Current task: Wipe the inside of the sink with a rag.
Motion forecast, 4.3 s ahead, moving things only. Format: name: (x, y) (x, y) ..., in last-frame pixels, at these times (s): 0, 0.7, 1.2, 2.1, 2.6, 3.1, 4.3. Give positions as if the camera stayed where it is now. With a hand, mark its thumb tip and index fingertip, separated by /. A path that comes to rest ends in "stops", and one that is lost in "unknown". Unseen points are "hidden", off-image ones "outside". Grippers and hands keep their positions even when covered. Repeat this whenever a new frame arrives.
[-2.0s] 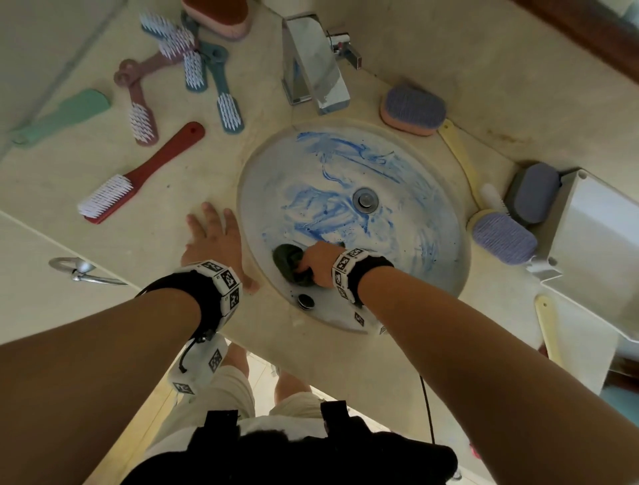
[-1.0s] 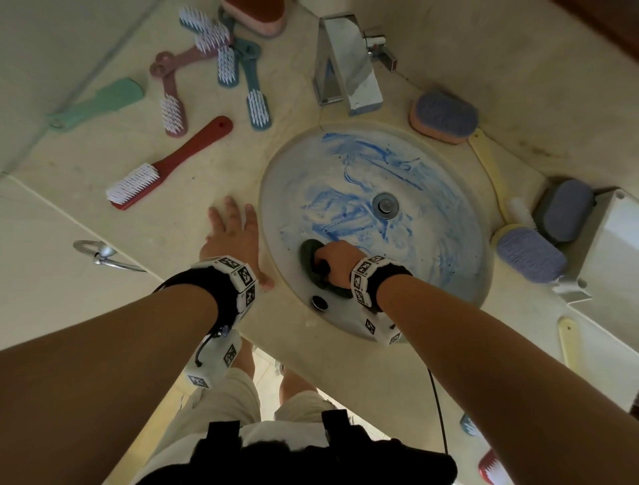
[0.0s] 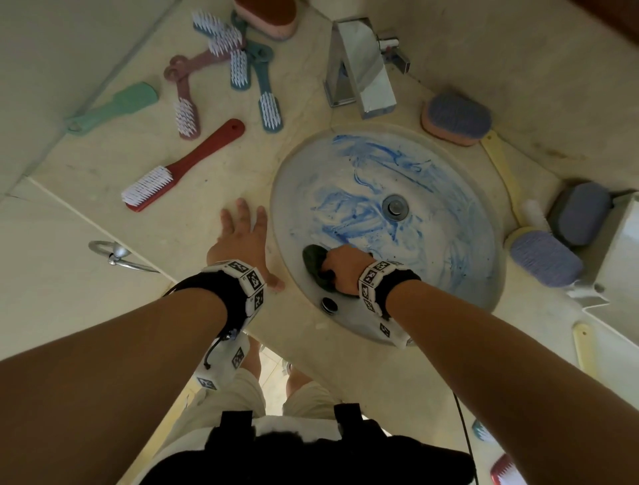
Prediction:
dark green rag: (316, 265) (291, 223) (317, 270) (311, 178) (286, 216) (313, 171) (295, 181)
left hand: (279, 287)/(258, 207) (279, 286)/(258, 206) (282, 282)/(257, 205) (262, 223)/(274, 152) (263, 224)/(274, 152) (261, 223)/(275, 152) (273, 201)/(299, 138)
right hand: (331, 280)/(324, 276) (300, 234)/(290, 226) (338, 275)/(318, 268) (315, 183)/(310, 173) (301, 230)/(285, 218) (314, 179)/(312, 167) (286, 183)/(291, 177)

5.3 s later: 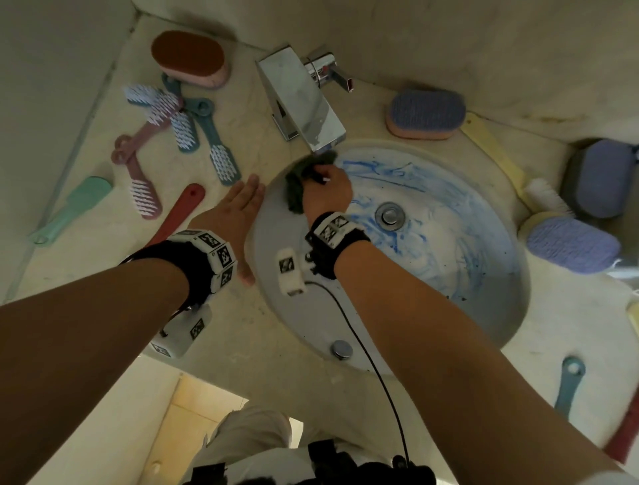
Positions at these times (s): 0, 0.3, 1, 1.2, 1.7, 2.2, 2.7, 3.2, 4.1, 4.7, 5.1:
dark green rag: (303, 178) (364, 169) (289, 202) (321, 187) (307, 197) (301, 206) (354, 185) (295, 254) (306, 277) (300, 273) (336, 296)
right hand: (309, 179)/(313, 170) (369, 170)/(371, 163) (297, 205)/(294, 191) (333, 188)/(333, 180) (311, 203)/(310, 191) (307, 214)/(308, 200) (363, 185)/(361, 179) (305, 264)/(297, 254) (317, 290)/(313, 280) (312, 276)/(307, 272) (354, 305)/(342, 296)

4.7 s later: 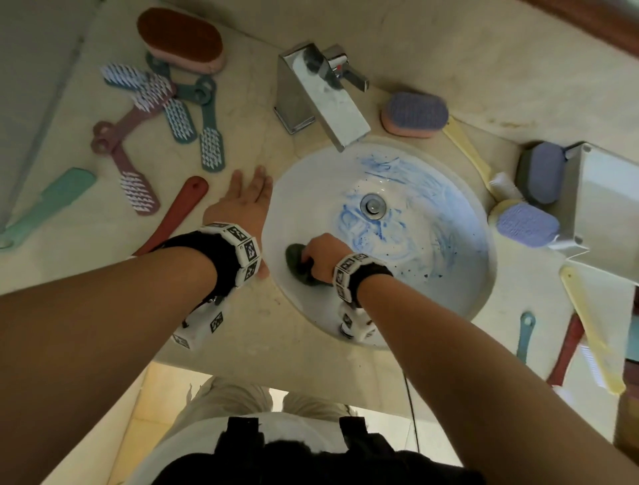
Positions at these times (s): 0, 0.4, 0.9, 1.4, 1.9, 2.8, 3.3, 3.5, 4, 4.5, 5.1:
dark green rag: (300, 263) (334, 283) (318, 241) (345, 283) (328, 234) (333, 224) (342, 237) (346, 262) (325, 192) (343, 261) (311, 225)
left hand: (263, 276)/(266, 176) (265, 278)/(266, 177) (265, 276)/(265, 178) (266, 273)/(257, 188) (274, 296)/(244, 211) (276, 296)/(245, 207) stops
right hand: (314, 265)/(305, 262) (351, 289)/(338, 283) (331, 248)/(324, 240) (363, 284)/(349, 279) (342, 240)/(334, 231) (345, 231)/(341, 223) (358, 242)/(352, 237) (361, 264)/(353, 261) (337, 206)/(337, 195) (359, 264)/(348, 256) (320, 235)/(314, 222)

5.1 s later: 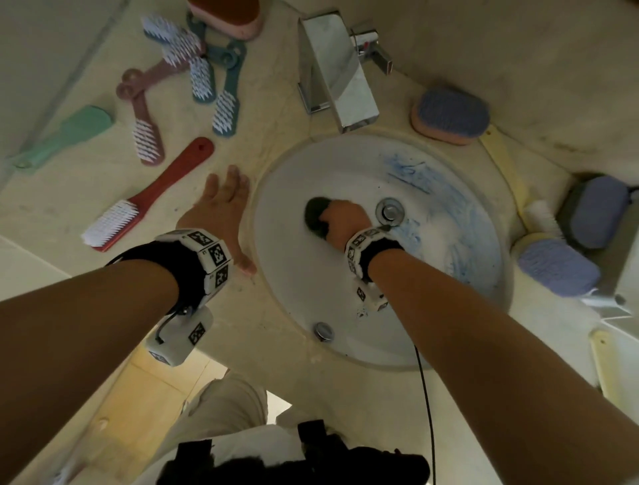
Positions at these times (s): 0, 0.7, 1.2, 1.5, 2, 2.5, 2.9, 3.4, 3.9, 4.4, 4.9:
dark green rag: (318, 216) (357, 212) (331, 253) (338, 219) (371, 232) (375, 228) (368, 260) (381, 270) (367, 276) (386, 258) (380, 269)
left hand: (252, 274)/(243, 175) (251, 274)/(243, 176) (253, 276)/(243, 175) (252, 275)/(243, 175) (252, 275)/(243, 175) (286, 243)/(272, 187) (355, 247)/(363, 231) (343, 243)/(335, 230) (335, 261)/(337, 242) (347, 269)/(385, 238) (335, 279)/(357, 262)
right hand: (324, 228)/(323, 214) (364, 225)/(365, 208) (344, 265)/(338, 251) (345, 231)/(345, 221) (380, 236)/(377, 231) (385, 251)/(382, 218) (387, 270)/(385, 243) (429, 284)/(418, 270) (401, 279)/(415, 262) (423, 271)/(415, 247) (393, 269)/(410, 260)

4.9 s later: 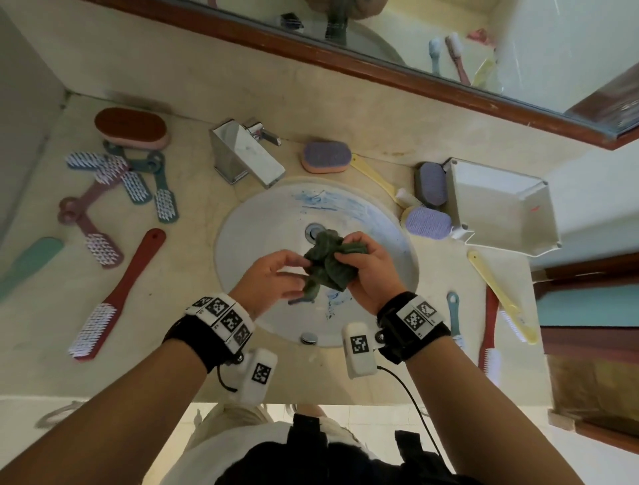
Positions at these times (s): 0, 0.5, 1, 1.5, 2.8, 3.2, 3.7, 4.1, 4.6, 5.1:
dark green rag: (329, 262) (343, 262) (316, 262) (322, 280) (332, 322) (344, 307) (347, 302) (338, 316) (349, 295) (365, 295)
left hand: (303, 283)/(312, 265) (320, 259)/(332, 249) (326, 268)/(322, 255) (314, 282)/(318, 284) (322, 326)/(334, 321) (336, 322)/(350, 306) (337, 316)/(345, 310) (328, 325)/(335, 320) (342, 311)/(342, 307) (364, 308)/(363, 300)
right hand: (336, 259)/(343, 247) (363, 254)/(378, 254) (320, 280)/(334, 266) (408, 294)/(426, 274) (396, 336)/(429, 275) stops

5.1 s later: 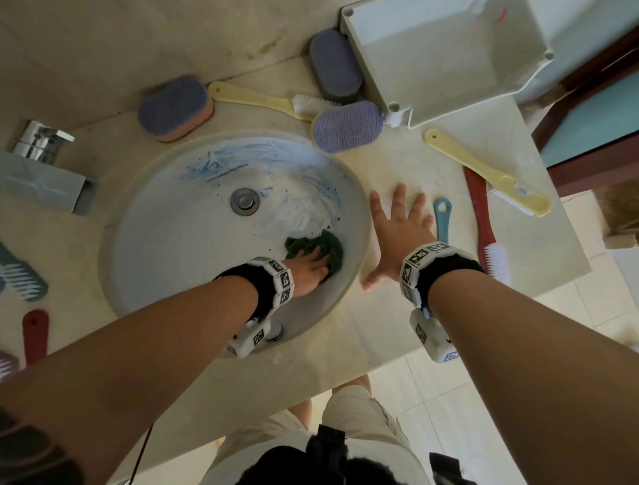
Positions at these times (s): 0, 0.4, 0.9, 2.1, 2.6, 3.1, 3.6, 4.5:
dark green rag: (319, 251) (333, 272) (337, 231) (336, 239) (336, 223) (335, 209) (347, 225) (336, 186)
left hand: (322, 268)/(323, 255) (333, 284)/(338, 275) (339, 253)/(336, 241) (341, 259)/(345, 243) (347, 244)/(346, 227) (345, 230)/(342, 209) (354, 243)/(357, 224) (342, 226)/(345, 185)
right hand: (366, 291)/(375, 193) (365, 291)/(376, 192) (367, 289)/(376, 192) (365, 289)/(376, 197) (366, 289)/(376, 196) (365, 287)/(377, 195) (365, 288)/(376, 194) (364, 279)/(363, 179)

